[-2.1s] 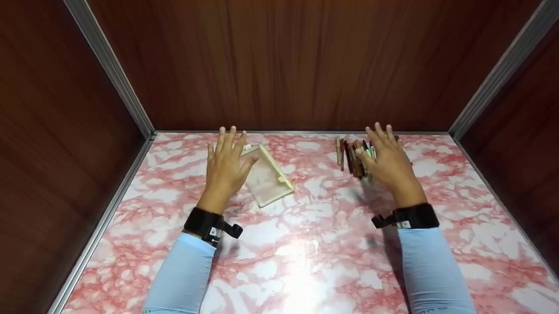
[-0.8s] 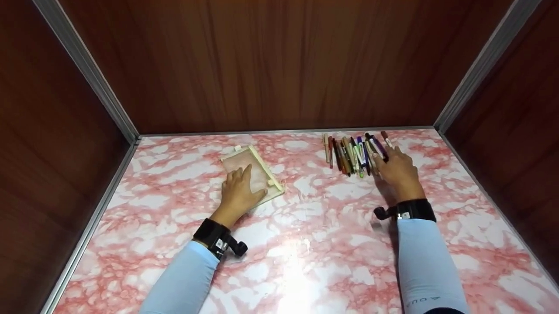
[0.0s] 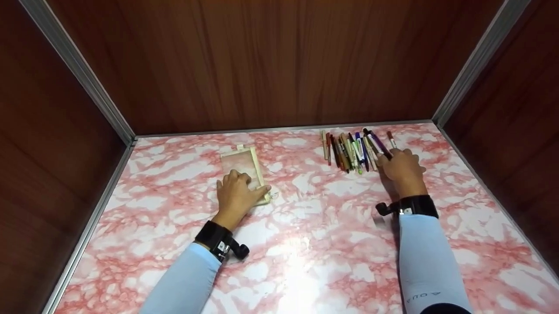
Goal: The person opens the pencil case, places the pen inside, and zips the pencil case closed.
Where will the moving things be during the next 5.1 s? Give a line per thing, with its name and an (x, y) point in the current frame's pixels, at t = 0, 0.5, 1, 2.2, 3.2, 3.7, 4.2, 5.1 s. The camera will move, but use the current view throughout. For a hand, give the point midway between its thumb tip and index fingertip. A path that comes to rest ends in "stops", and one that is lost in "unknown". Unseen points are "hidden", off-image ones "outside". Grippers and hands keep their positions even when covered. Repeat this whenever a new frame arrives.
white marker with brown cap: (393, 144) (396, 152) (397, 155) (309, 143) hidden hidden hidden hidden
left hand: (264, 182) (261, 183) (258, 179) (251, 170) stops
right hand: (389, 150) (404, 162) (404, 167) (313, 147) (264, 165) (316, 142) (369, 131) (393, 147)

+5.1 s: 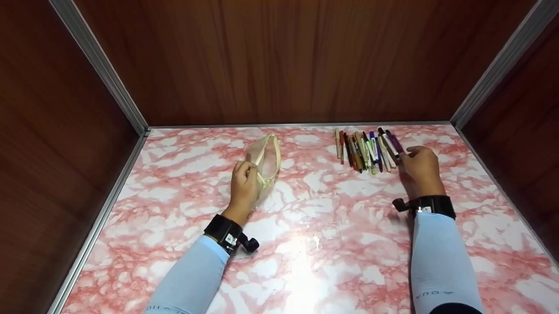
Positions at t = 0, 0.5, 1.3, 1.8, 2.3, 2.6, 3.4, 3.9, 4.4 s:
pink pen: (400, 147) (402, 148) (404, 150) (400, 134) (360, 125) (343, 125) (285, 151) (267, 164) hidden
right hand: (408, 148) (410, 153) (410, 162) (399, 139) (364, 126) (348, 124) (290, 150) (283, 156) (322, 139)

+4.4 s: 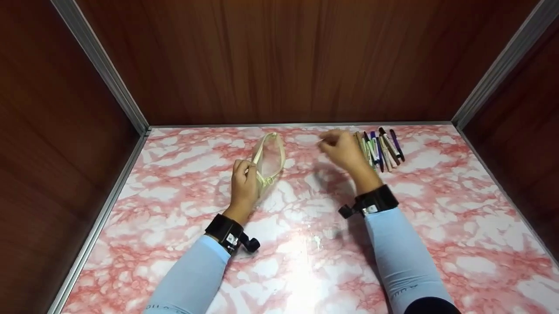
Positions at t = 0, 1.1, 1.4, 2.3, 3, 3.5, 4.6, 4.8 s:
purple pen: (397, 145) (395, 139) (394, 140) (404, 143) (405, 145) (384, 123) (286, 147) (280, 151)
right hand: (323, 139) (394, 147) (397, 151) (406, 155) (415, 152) (387, 126) (287, 155) (282, 159)

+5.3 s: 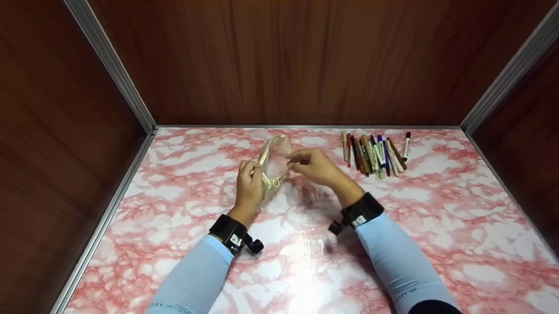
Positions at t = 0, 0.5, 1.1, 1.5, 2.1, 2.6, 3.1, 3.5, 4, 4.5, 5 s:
cream pen: (392, 159) (391, 155) (391, 152) (390, 149) (390, 152) (390, 147) (368, 133) (337, 141) (295, 156) (274, 162) (274, 163)
right hand: (292, 160) (350, 133) (391, 146) (394, 155) (402, 162) (396, 154) (373, 129) (342, 133) (299, 148) (289, 152) (340, 136)

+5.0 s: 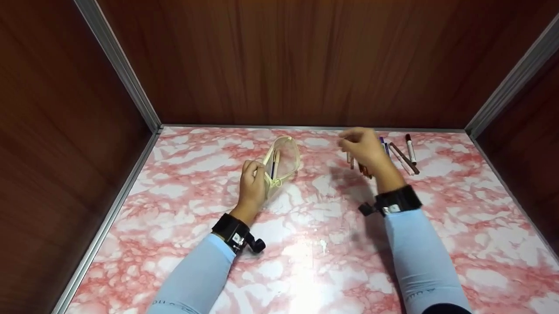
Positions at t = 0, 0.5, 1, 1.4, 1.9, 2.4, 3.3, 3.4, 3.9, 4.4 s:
white marker with black cap: (411, 148) (411, 148) (411, 148) (410, 145) (408, 156) (411, 164) (403, 154) (398, 151) (369, 137) (317, 143)
right hand: (343, 138) (390, 137) (408, 149) (404, 161) (417, 162) (414, 167) (408, 147) (404, 143) (376, 129) (326, 136)

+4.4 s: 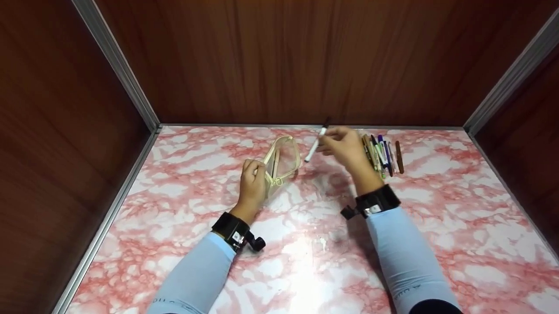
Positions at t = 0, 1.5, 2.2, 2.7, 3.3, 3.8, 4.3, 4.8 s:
white marker with black cap: (317, 141) (275, 165) stops
brown pen: (399, 157) (399, 157) (399, 157) (399, 151) (397, 154) (395, 155) (398, 152) (368, 137)
right hand: (325, 134) (352, 133) (406, 141) (403, 150) (404, 154) (399, 163) (399, 148) (378, 123)

